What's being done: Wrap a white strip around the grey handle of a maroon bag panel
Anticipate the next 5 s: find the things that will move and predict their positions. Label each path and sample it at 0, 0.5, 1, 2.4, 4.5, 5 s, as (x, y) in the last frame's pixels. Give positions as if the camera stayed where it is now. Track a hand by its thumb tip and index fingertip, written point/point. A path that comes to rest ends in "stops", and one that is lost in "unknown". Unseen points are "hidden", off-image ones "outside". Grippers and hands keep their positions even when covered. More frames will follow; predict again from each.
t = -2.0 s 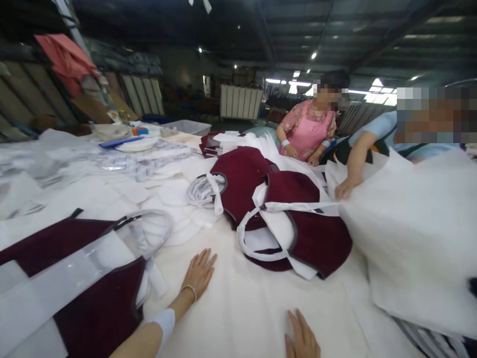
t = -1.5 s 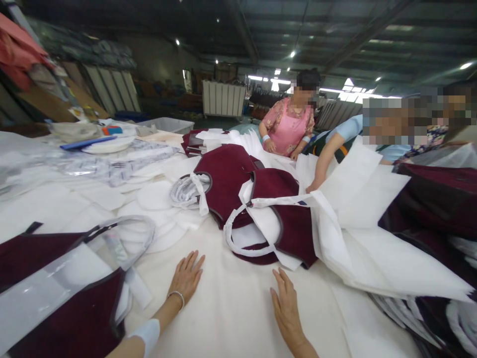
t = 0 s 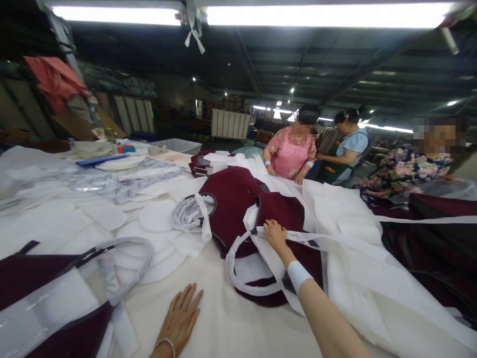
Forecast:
maroon bag panel with grey ring handle: (287, 244) (285, 244) (289, 243) (294, 254) hidden hidden
right hand: (268, 224)/(268, 217) (267, 226)/(267, 219) (279, 252)/(273, 249) (273, 260)/(276, 240) unknown

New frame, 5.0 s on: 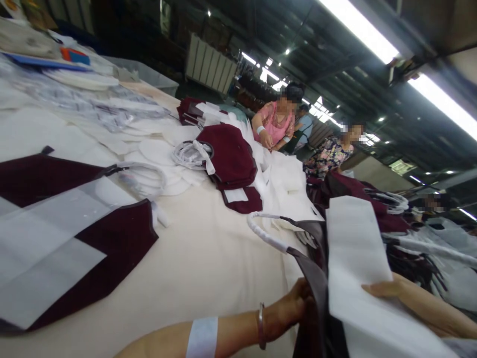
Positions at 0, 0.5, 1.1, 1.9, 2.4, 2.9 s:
maroon bag panel with grey ring handle: (317, 298) (244, 340) (244, 330) (224, 306) (233, 305) (233, 299)
white foam wrapping strip: hidden (258, 266) (273, 273) (263, 309) (253, 302) (234, 297)
left hand: (307, 299)/(322, 279) (185, 266)/(192, 273) (196, 308)/(195, 294) (192, 249)/(194, 237) (216, 249)/(220, 241) (243, 281)/(233, 289)

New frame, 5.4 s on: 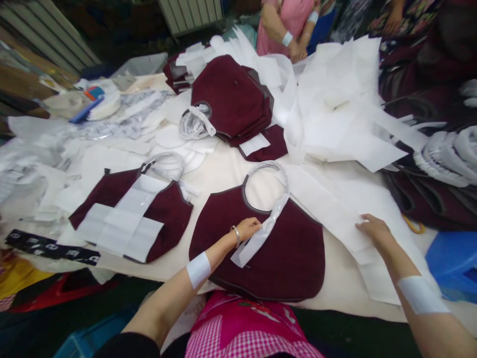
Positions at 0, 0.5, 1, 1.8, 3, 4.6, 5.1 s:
white foam wrapping strip: (259, 234) (266, 233) (271, 226) (264, 237) (263, 241) (287, 219) (275, 228)
left hand: (263, 227)/(261, 229) (258, 246)/(254, 242) (254, 251)/(253, 245) (246, 260)/(255, 256) unknown

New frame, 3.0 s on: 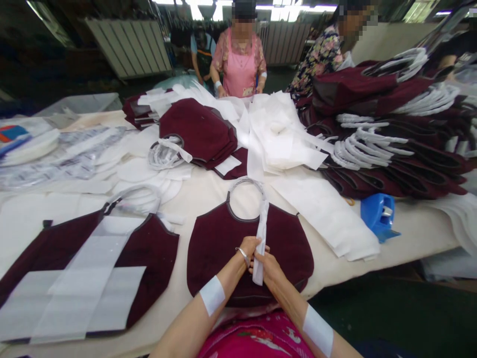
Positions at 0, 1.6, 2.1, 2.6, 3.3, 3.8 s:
white foam wrapping strip: (260, 244) (273, 218) (266, 229) (268, 240) (263, 227) (265, 236)

